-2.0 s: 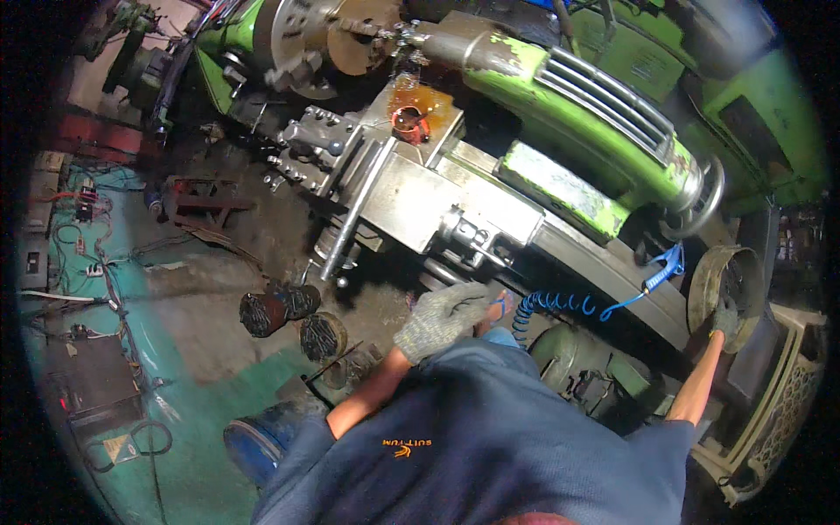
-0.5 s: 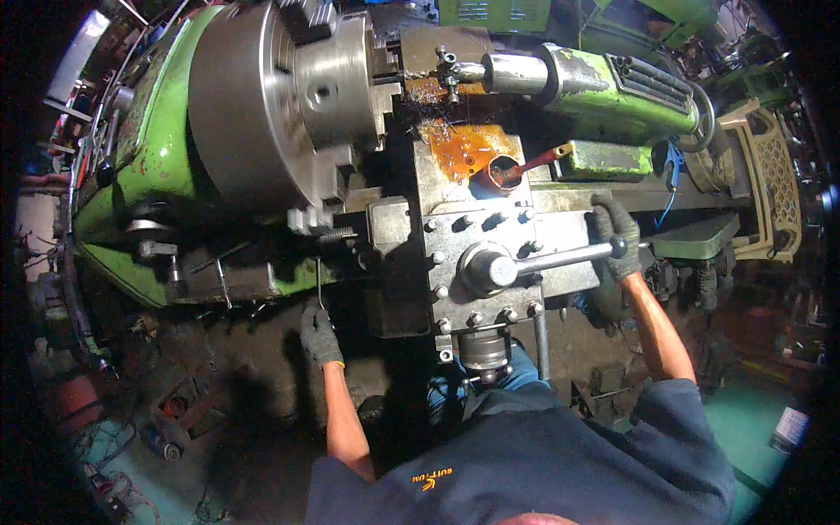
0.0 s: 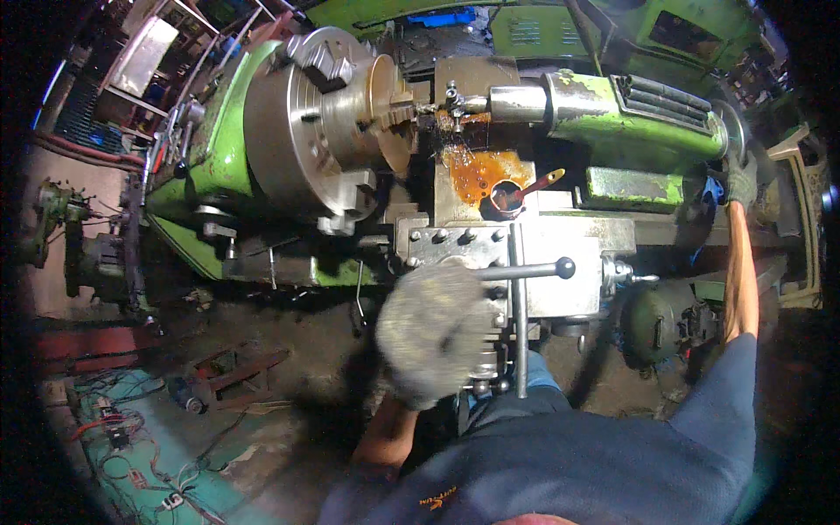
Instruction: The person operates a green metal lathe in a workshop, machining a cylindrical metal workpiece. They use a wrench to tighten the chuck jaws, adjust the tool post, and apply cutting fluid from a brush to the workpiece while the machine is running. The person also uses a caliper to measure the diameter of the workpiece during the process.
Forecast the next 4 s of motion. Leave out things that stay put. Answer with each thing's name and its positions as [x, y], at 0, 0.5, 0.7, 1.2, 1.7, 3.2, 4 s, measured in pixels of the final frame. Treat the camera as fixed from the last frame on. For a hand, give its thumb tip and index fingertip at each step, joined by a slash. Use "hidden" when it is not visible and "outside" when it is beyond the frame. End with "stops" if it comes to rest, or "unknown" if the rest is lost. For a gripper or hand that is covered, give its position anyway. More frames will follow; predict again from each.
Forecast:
blue air blow gun: [713, 190] [713, 190] [713, 190] [713, 190] [713, 190] [562, 121] [561, 112]
left hand: [479, 312]/[475, 291] [564, 288]/[560, 280] [550, 300]/[546, 292] [525, 301]/[521, 293] [541, 289]/[536, 283] [567, 233]/[547, 242] [562, 241]/[552, 244]
right hand: [731, 148]/[747, 150] [730, 140]/[738, 138] [736, 142]/[742, 140] [745, 150]/[752, 146] [734, 165]/[732, 153] [584, 156]/[577, 134] [582, 138]/[579, 127]

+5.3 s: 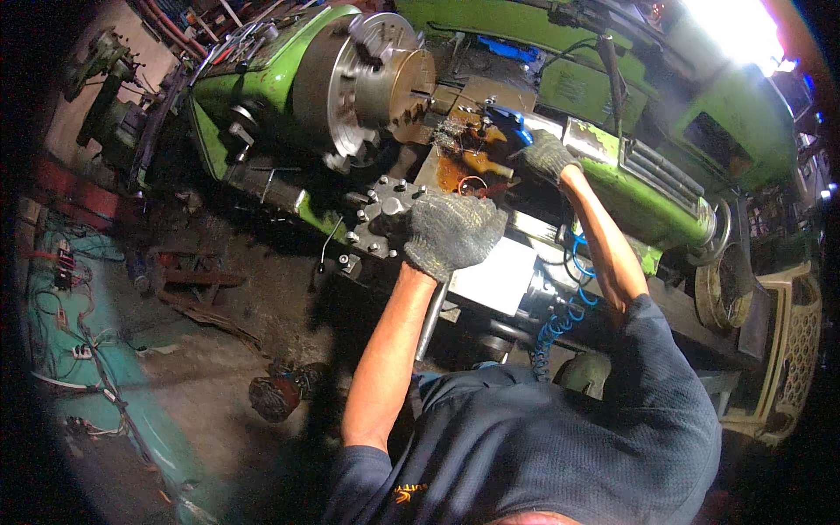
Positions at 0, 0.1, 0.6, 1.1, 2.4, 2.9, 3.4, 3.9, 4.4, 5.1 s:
blue air blow gun: [516, 127] [561, 152] [680, 319] hidden [672, 281] stops
T-handle chuck key: [270, 179] [270, 179] [270, 179] [270, 179] [270, 179] [270, 179] [270, 179] [276, 190] [280, 200] [324, 42]
large steel lathe chuck: [361, 89] [361, 89] [361, 89] [361, 89] [361, 89] [361, 89] [375, 77] [383, 76] [365, 70] [365, 79]
thin bent control lever: [328, 241] [328, 241] hidden hidden [328, 217] [326, 233] stops
gear lever with black knob: hidden hidden hidden hidden [263, 45] [263, 45] [272, 58] [241, 55] stops
left hand: [505, 220]/[483, 221] [501, 227]/[491, 223] [340, 375]/[335, 378] [362, 378]/[357, 379] [325, 235]/[325, 238] [313, 247]/[311, 243] [266, 64]/[267, 60] [260, 175]/[261, 164] [282, 184]/[282, 177] [313, 38]/[322, 22]
right hand: [518, 153]/[527, 143] [556, 181]/[566, 166] [658, 317]/[656, 324] [669, 278]/[671, 283] [524, 338]/[547, 324] [541, 295]/[561, 272] [334, 49]/[334, 27] [352, 55]/[345, 42] [327, 49]/[341, 30] [295, 147]/[314, 113]

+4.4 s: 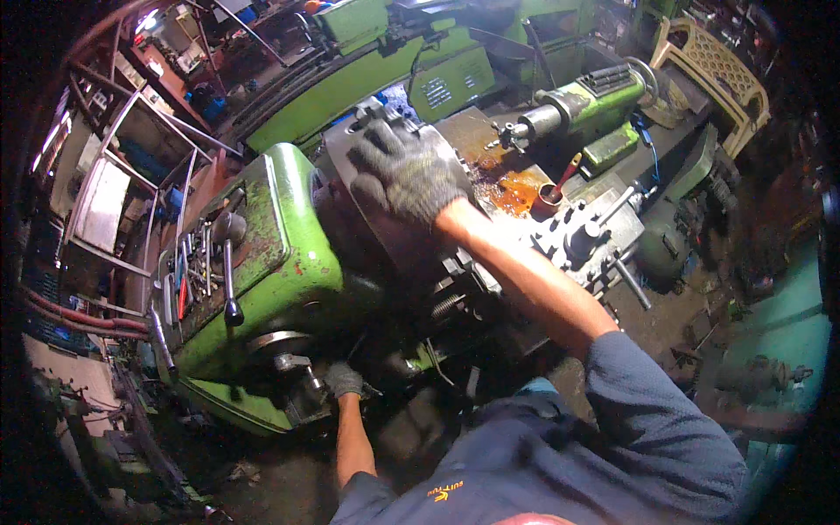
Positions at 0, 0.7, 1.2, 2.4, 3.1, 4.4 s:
T-handle chuck key: [361, 386] [397, 157] [393, 128] [410, 111] [408, 104] [393, 96]
long steel extension pipe: [621, 269] [621, 269] [599, 254] [567, 193] [553, 144] [507, 66]
large steel lathe chuck: [394, 184] [422, 185] stops
left hand: [352, 371]/[342, 367] [393, 158]/[394, 131] [395, 138]/[417, 120] [436, 118]/[437, 111] [437, 109]/[442, 105] [420, 94]/[396, 98]
right hand: [366, 180]/[363, 149] [484, 279]/[485, 227] [635, 285]/[636, 276] [608, 254]/[612, 253] [611, 187]/[625, 173] [556, 69]/[548, 58]

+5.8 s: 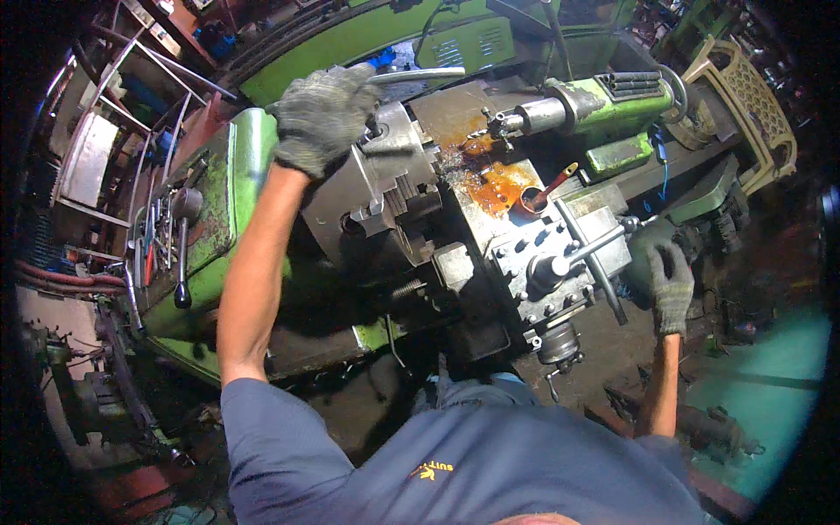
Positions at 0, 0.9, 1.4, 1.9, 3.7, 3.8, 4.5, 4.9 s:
short steel tube workpiece: hidden [451, 149] [458, 156] [485, 209] [531, 398] [536, 398] [657, 293] [643, 276]
square tool post with ball handle: [542, 272] [542, 272] [542, 272] [542, 272] [542, 272] [542, 272] [545, 267] [500, 282]
left hand: [370, 89]/[366, 72] [378, 84]/[364, 77] [377, 87]/[367, 67] [457, 252]/[465, 212] [535, 409]/[528, 385] [540, 408]/[533, 384] [576, 278]/[566, 259] [525, 279]/[500, 264]
right hand: [652, 253]/[657, 244] [444, 169]/[445, 159] [475, 145]/[465, 151] [463, 221]/[479, 201] [540, 389]/[525, 391] [546, 386]/[530, 391] [666, 292]/[653, 294] [640, 289]/[636, 281]

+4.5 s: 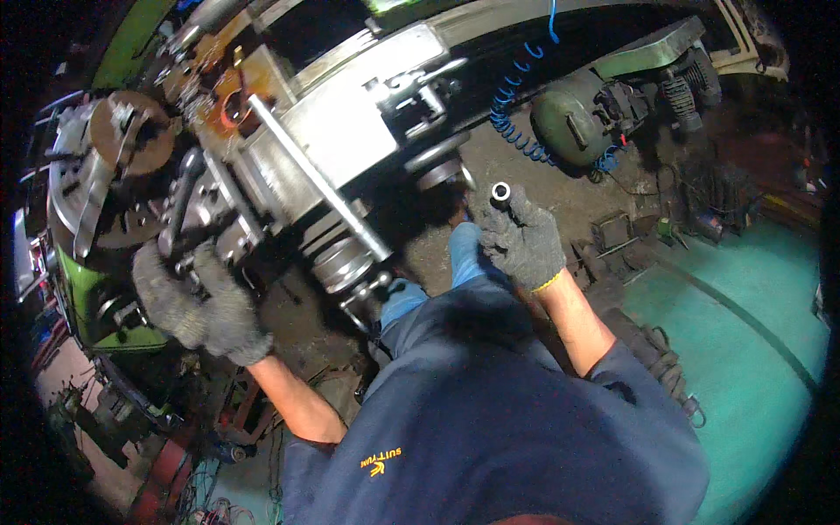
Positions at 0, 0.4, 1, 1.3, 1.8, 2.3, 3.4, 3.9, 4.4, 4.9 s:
short steel tube workpiece: [500, 194] [500, 157] [525, 89] outside hidden hidden hidden hidden hidden hidden
short steel tube workpiece: hidden hidden hidden hidden hidden outside [169, 108] [157, 141] [150, 144] [139, 158]
square tool post with ball handle: [210, 217] [203, 231] [204, 234] [213, 218] [213, 223] [215, 215] [213, 222] stops
left hand: [204, 243]/[158, 241] [194, 238]/[155, 241] [196, 245]/[160, 248] [201, 238]/[165, 237] [206, 241]/[170, 231] [210, 239]/[171, 217] [145, 184]/[116, 163] [166, 144]/[147, 134] [137, 156]/[144, 138] [132, 164]/[139, 147]
right hand: [520, 192]/[492, 195] [492, 179]/[487, 165] [533, 105]/[525, 98] outside outside unknown

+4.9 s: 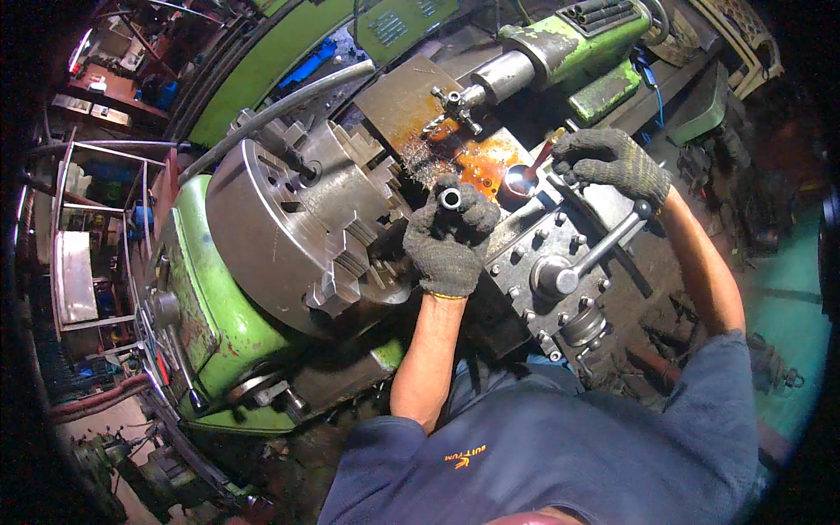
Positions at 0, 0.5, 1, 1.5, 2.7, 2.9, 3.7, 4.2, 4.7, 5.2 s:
T-handle chuck key: [269, 122] [269, 122] [269, 122] [269, 122] [269, 122] [269, 122] [256, 115] [272, 142] [239, 130] [229, 151]
short steel tube workpiece: [450, 201] [443, 111] [409, 141] [396, 155] [383, 159] [379, 161] [380, 163] [384, 163] [391, 150] hidden
left hand: [437, 205]/[447, 188] [461, 181]/[479, 163] [307, 312]/[298, 301] [340, 283]/[327, 274] [295, 270]/[281, 257] [213, 218]/[216, 211] [309, 68]/[293, 80] [369, 54]/[340, 69] [260, 179]/[246, 175] [287, 42]/[281, 42]
right hand: [575, 173]/[558, 153] [452, 140]/[435, 128] [423, 142]/[418, 133] [415, 162]/[407, 149] [413, 166]/[395, 151] [413, 163]/[393, 148] [398, 155]/[393, 149] [400, 156]/[393, 148] [406, 149]/[401, 139] [620, 126]/[614, 102]

